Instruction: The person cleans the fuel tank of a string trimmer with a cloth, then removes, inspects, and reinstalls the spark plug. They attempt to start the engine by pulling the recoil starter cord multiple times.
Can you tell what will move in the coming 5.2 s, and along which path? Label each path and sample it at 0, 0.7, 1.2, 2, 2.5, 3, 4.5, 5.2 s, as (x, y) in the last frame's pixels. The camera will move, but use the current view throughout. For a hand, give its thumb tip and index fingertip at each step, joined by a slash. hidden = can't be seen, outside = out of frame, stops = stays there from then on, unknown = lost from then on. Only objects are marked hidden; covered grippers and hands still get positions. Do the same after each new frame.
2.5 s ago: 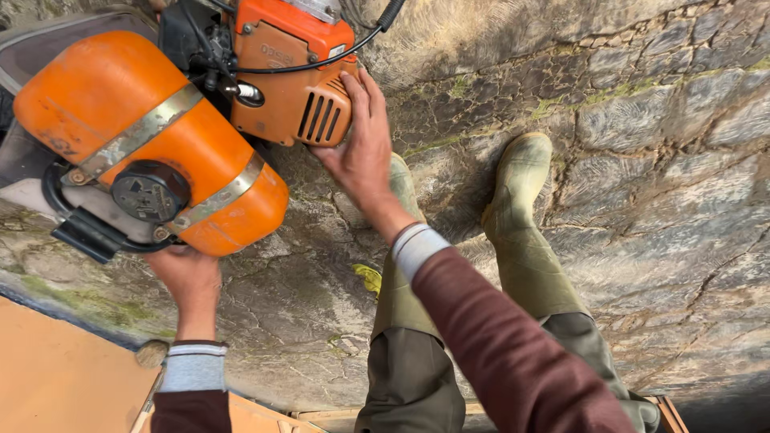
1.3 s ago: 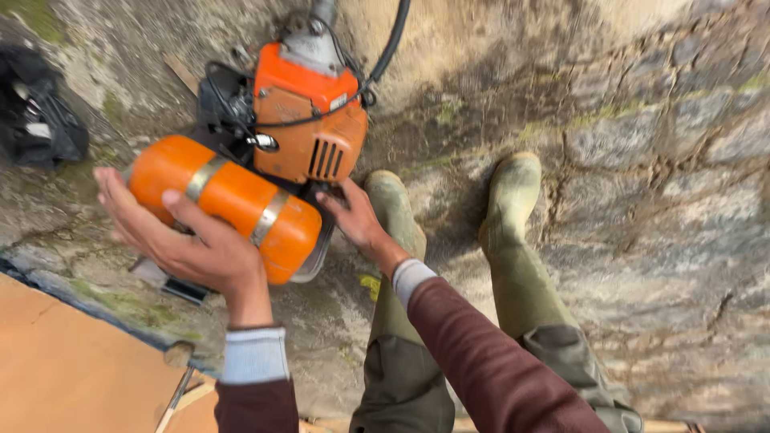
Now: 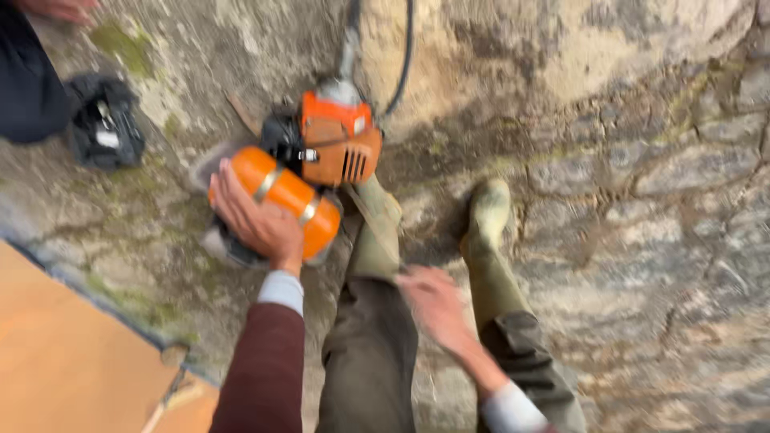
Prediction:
orange string trimmer: (301, 172) (312, 173) (323, 169) (311, 161) (306, 167) (311, 160) (331, 146) (322, 149)
black starter cord handle: hidden (357, 198) (361, 204) (358, 209) (357, 212) (347, 202) (604, 293) (392, 202)
left hand: (260, 197)/(225, 154) (271, 203)/(243, 159) (279, 199)/(256, 158) (273, 182)/(238, 136) (263, 198)/(240, 159) (269, 192)/(250, 158) (287, 167)/(274, 127) (283, 175)/(267, 145)
right hand: (410, 291)/(403, 277) (354, 197)/(352, 191) (354, 203)/(354, 198) (541, 321)/(534, 324) (349, 218)/(349, 208) (340, 204)/(340, 196) (618, 272)/(593, 272) (397, 189)/(390, 200)

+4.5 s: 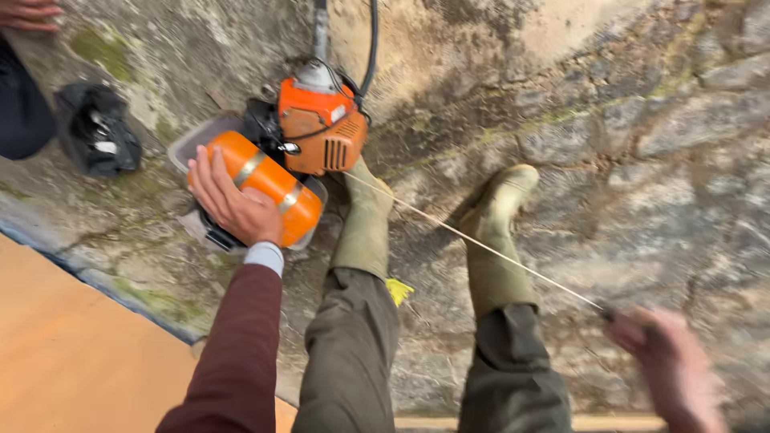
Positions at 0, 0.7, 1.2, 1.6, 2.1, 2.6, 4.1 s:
orange string trimmer: (289, 159) (277, 163) (285, 178) (268, 135) (288, 158) (230, 239) (286, 274)
black starter cord handle: (616, 319) (378, 214) (392, 232) (623, 258) (552, 254) (284, 338) (284, 338)
left hand: (237, 188)/(214, 143) (232, 200)/(209, 166) (236, 216)/(213, 180) (209, 166)/(181, 131) (237, 199)/(208, 158) (182, 267)/(148, 233) (263, 249)/(255, 237)
right hand: (633, 295)/(603, 290) (379, 191)/(372, 204) (398, 212)/(395, 229) (438, 231)/(429, 250) (561, 238)/(535, 235) (317, 268)/(313, 244) (328, 304)/(272, 298)

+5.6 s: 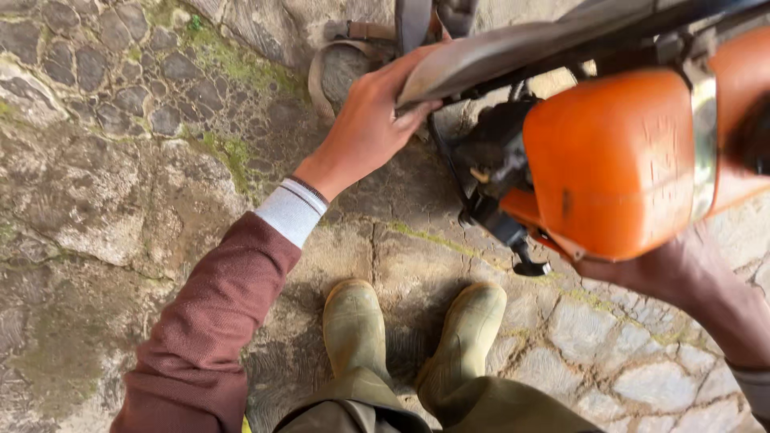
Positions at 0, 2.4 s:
orange string trimmer: (590, 150) (515, 99)
left hand: (448, 100)/(458, 39) (427, 162)/(445, 134)
right hand: (565, 244)/(574, 193) (553, 196)/(631, 87)

